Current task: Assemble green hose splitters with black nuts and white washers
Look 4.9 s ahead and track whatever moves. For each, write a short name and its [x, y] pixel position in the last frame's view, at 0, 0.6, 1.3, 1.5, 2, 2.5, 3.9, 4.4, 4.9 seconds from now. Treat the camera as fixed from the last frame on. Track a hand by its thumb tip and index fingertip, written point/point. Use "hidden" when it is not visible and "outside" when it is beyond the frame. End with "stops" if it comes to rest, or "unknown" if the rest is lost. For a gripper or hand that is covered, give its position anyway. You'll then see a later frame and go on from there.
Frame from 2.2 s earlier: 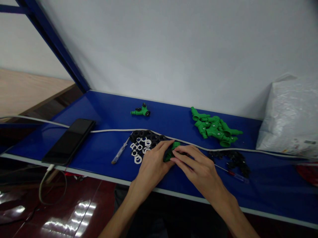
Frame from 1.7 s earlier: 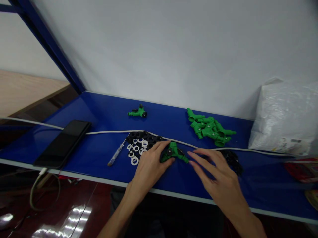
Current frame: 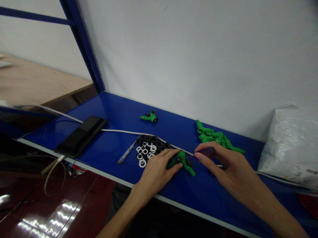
screwdriver with clear purple handle and red collar: [205, 153] [204, 153] [196, 153] [194, 153] hidden hidden hidden [188, 154] hidden
left hand: [181, 165]/[183, 151] [181, 164]/[183, 151] [177, 164]/[176, 157] stops
right hand: [196, 154]/[194, 154] [194, 154]/[194, 156] [191, 155]/[182, 153] [197, 155]/[184, 149] [193, 155]/[183, 152] [195, 157]/[179, 149] [196, 158]/[177, 152] [190, 154]/[181, 149] [196, 158]/[178, 152]

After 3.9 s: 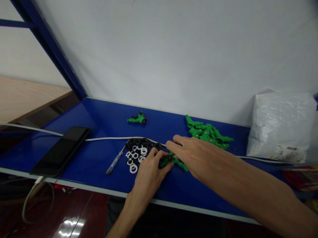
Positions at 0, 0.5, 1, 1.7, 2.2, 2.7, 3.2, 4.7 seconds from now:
right hand: [184, 156]/[166, 152] [178, 152]/[170, 148] [184, 156]/[166, 153] [192, 161]/[166, 149] [186, 161]/[168, 152] [178, 154]/[168, 148] [184, 156]/[165, 150] [183, 158]/[165, 153]

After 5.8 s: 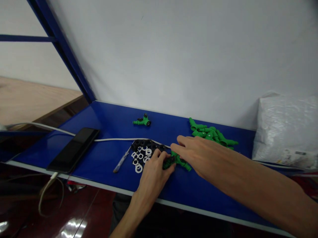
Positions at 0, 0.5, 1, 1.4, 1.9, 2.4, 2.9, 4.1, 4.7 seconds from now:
screwdriver with clear purple handle and red collar: hidden hidden [174, 155] hidden hidden hidden hidden [210, 161] [222, 179]
right hand: [192, 160]/[170, 152] [194, 162]/[174, 149] [180, 152]/[172, 147] [197, 165]/[172, 153] [180, 152]/[177, 152] [196, 167]/[172, 153] [187, 164]/[169, 151] [204, 158]/[205, 161] [222, 182]/[222, 176]

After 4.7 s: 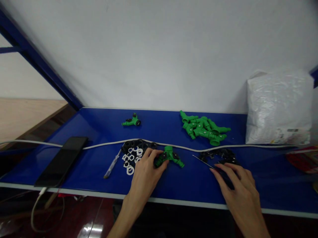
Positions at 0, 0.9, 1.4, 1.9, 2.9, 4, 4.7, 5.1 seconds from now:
green hose splitter: [169, 155] [179, 164] [184, 165] [181, 169] [172, 171] [171, 171] [172, 173] [171, 176]
left hand: [166, 160]/[163, 153] [168, 169]/[175, 159] [132, 157]/[134, 153] [133, 155]/[134, 155] [132, 152]/[130, 153] [176, 150]/[175, 156] [181, 152]/[174, 160] [181, 153]/[173, 160]
right hand: [215, 172]/[215, 166] [175, 169]/[179, 153] [178, 168]/[184, 161] [185, 161]/[176, 166] [174, 157]/[168, 162] [175, 155]/[165, 153] [178, 155]/[171, 165] [177, 157]/[168, 164]

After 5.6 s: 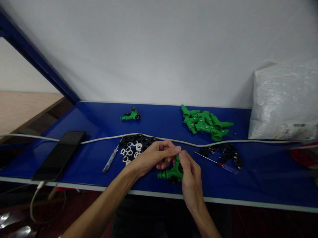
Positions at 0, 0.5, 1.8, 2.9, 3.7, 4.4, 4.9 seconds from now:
left hand: [183, 149]/[174, 155] [183, 148]/[174, 155] [186, 151]/[193, 155] [181, 147]/[189, 156] [180, 156]/[177, 157] [130, 139]/[133, 149] [161, 159]/[162, 158]
right hand: [180, 151]/[175, 166] [179, 153]/[174, 165] [187, 158]/[180, 173] [185, 158]/[175, 167] [177, 160]/[175, 173] [191, 152]/[184, 166] [181, 159]/[189, 141]

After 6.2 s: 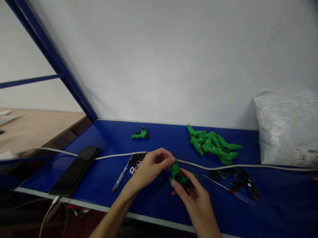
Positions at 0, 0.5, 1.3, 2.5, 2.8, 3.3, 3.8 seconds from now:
green hose splitter: [180, 177] [184, 176] [187, 176] stops
left hand: [176, 159]/[174, 161] [182, 163]/[178, 165] [194, 171]/[186, 170] [190, 165]/[184, 171] [190, 165]/[182, 171] [188, 163]/[182, 171] [192, 163]/[184, 173]
right hand: [174, 181]/[176, 170] [180, 167]/[175, 163] [188, 168]/[181, 167] [191, 170]/[185, 176] [191, 170]/[185, 177] unknown

